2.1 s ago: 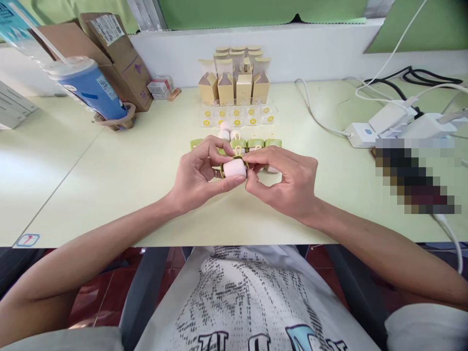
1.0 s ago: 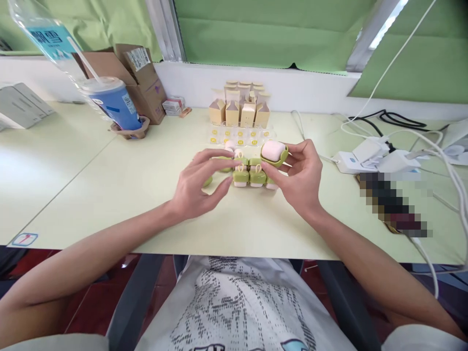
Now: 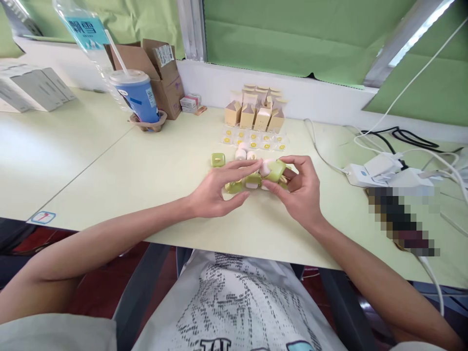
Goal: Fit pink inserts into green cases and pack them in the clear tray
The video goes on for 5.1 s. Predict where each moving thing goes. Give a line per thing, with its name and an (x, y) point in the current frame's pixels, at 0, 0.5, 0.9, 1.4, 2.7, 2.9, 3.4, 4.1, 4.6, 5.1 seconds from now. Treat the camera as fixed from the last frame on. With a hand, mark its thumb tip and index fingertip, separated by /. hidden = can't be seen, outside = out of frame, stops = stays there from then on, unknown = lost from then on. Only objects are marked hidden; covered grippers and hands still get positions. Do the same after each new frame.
green case with loop: (276, 171) (264, 146) (234, 166) (237, 165) stops
pale pink insert: (265, 168) (254, 149) (246, 161) (238, 172) stops
green case with loop: (233, 186) (233, 186) (233, 186) (233, 186) (233, 186) (233, 186) (233, 186) (233, 186) (233, 186) (222, 189)
pale pink insert: (243, 147) (243, 147) (243, 147) (243, 147) (243, 147) (243, 147) (249, 144) (262, 142) (264, 141) (281, 141)
left hand: (246, 194)/(270, 168) (231, 166)/(237, 165) (223, 162)/(231, 158) (224, 163)/(230, 162) (232, 161)/(232, 162) (231, 161)/(232, 161) (231, 162)/(233, 164) (231, 162)/(232, 160) (238, 198)/(238, 186) (229, 200)/(241, 178)
right hand: (260, 183)/(279, 163) (256, 154)/(260, 141) (235, 173)/(236, 165) (234, 166)/(239, 164) (253, 150)/(250, 154) (254, 147)/(249, 153) (264, 147)/(250, 146) (262, 148)/(260, 150) (265, 137)/(259, 135) (275, 145)/(274, 129)

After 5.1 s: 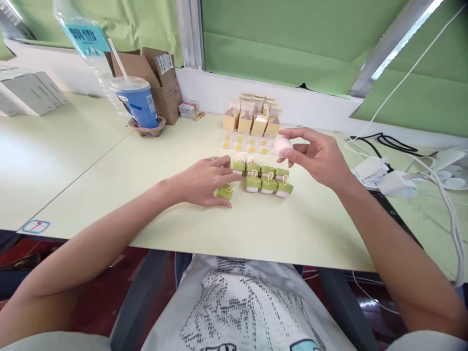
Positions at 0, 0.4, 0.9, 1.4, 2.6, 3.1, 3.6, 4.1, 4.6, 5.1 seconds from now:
green case with loop: (225, 192) (237, 171) (244, 179) (245, 187) (245, 188) (250, 182) (246, 187) (243, 190) (245, 187) (256, 183)
pale pink insert: (283, 146) (288, 161) (265, 184) (262, 186) (262, 185) (264, 182) (259, 189) (257, 191) (259, 188) (253, 182)
left hand: (231, 203)/(242, 182) (247, 185)/(246, 162) (247, 195)/(253, 169) (255, 207)/(255, 179) (259, 208)/(248, 182) (255, 188)/(255, 180) (251, 193)/(251, 187) (253, 193)/(251, 188) (251, 189)/(253, 186) (260, 191)/(259, 177)
right hand: (277, 150)/(274, 135) (283, 169)/(282, 148) (263, 193)/(264, 177) (261, 196)/(262, 179) (258, 195)/(263, 172) (261, 192)/(259, 176) (253, 197)/(255, 184) (253, 195)/(249, 184) (256, 195)/(252, 180) (259, 193)/(257, 176)

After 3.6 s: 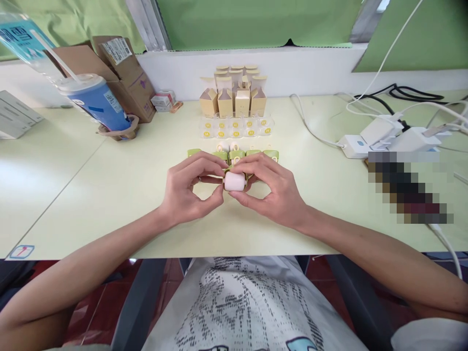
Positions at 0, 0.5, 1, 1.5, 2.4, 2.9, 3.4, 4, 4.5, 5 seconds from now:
green case with loop: (227, 179) (224, 183) (224, 180) (236, 173) (242, 177) (242, 175) (243, 178) (254, 156) (231, 163) (219, 173)
pale pink insert: (235, 181) (233, 184) (232, 181) (226, 174) (231, 178) (232, 178) (229, 174) (243, 153) (227, 170) (216, 182)
left hand: (228, 187)/(226, 180) (230, 186)/(226, 181) (225, 183)/(225, 179) (237, 183)/(234, 167) (246, 194)/(232, 170) (245, 190)/(236, 168) (232, 188)/(232, 163) (235, 190)/(236, 150) (195, 147)/(199, 148) (200, 158)/(208, 156)
right hand: (231, 192)/(228, 177) (231, 188)/(222, 177) (233, 188)/(219, 174) (237, 185)/(230, 166) (244, 187)/(240, 182) (242, 185)/(233, 179) (228, 192)/(230, 162) (250, 165)/(246, 138) (233, 173)/(227, 155) (219, 180)/(220, 175)

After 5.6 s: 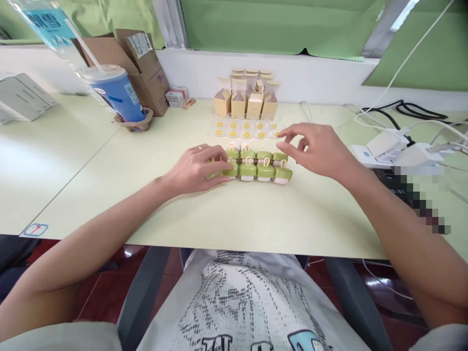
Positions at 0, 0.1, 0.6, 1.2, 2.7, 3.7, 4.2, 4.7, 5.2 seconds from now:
green case with loop: (208, 166) (208, 166) (208, 166) (208, 166) (207, 161) (246, 172) (245, 178) (249, 180) (248, 176)
pinkish white insert: (246, 147) hidden hidden hidden (253, 94) (269, 165) (257, 178) (256, 177) (252, 170)
left hand: (231, 176)/(231, 170) (232, 175)/(231, 171) (232, 175)/(230, 172) (216, 150)/(217, 152) (209, 162)/(212, 157) (250, 191)/(251, 160) (248, 187)/(256, 163) (257, 204)/(254, 167) (251, 194)/(249, 161)
right hand: (275, 143)/(277, 141) (276, 168)/(275, 145) (275, 180)/(271, 155) (292, 132)/(290, 147) (249, 104)/(260, 93) (264, 175)/(266, 155) (251, 185)/(251, 171) (251, 190)/(255, 175) (247, 188)/(245, 166)

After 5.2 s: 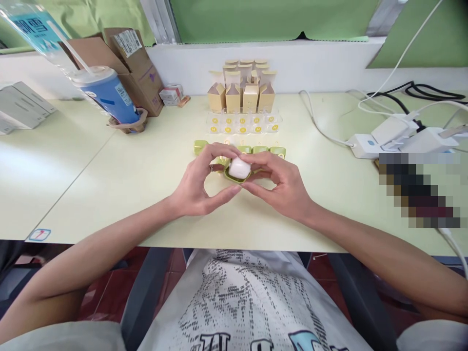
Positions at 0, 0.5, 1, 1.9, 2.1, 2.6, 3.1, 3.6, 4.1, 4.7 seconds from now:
green case with loop: (233, 175) (228, 172) (233, 174) (260, 160) (266, 150) (263, 164) (261, 165) (261, 163) (255, 127) (208, 152)
pinkish white insert: (240, 168) (238, 171) (242, 174) (251, 153) (257, 144) (254, 159) (251, 161) (249, 161) (245, 131) (209, 159)
left hand: (244, 191)/(240, 157) (248, 186)/(242, 164) (248, 186)/(248, 166) (247, 192)/(256, 160) (246, 194)/(256, 148) (235, 185)/(239, 149) (227, 173)/(232, 153) (209, 150)/(213, 150) (200, 151)/(201, 154) (203, 163)/(205, 131)
right hand: (239, 185)/(236, 163) (247, 181)/(249, 175) (253, 180)/(252, 178) (246, 169)/(254, 146) (251, 165)/(265, 132) (252, 171)/(259, 137) (251, 176)/(254, 144) (254, 176)/(262, 151) (249, 145)/(258, 117) (207, 153)/(211, 150)

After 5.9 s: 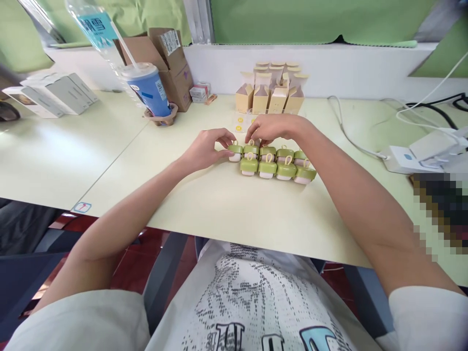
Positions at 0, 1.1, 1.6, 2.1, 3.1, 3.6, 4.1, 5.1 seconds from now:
green case with loop: hidden (230, 124) (268, 165) (277, 170) (280, 173) (280, 173) (288, 172) (280, 169)
pinkish white insert: hidden (324, 131) (276, 169) (276, 169) (276, 170) (273, 167) (266, 169) (265, 169)
left hand: (235, 155)/(234, 145) (237, 142)/(226, 117) (269, 177)/(273, 153) (275, 188)/(274, 161) (274, 193)/(268, 162) (276, 186)/(281, 159) (274, 181)/(271, 162) (273, 177)/(266, 167)
right hand: (248, 145)/(247, 141) (318, 145)/(316, 129) (274, 181)/(273, 158) (274, 187)/(271, 158) (279, 180)/(270, 158) (277, 177)/(272, 163) (279, 177)/(273, 169) (277, 173)/(272, 170)

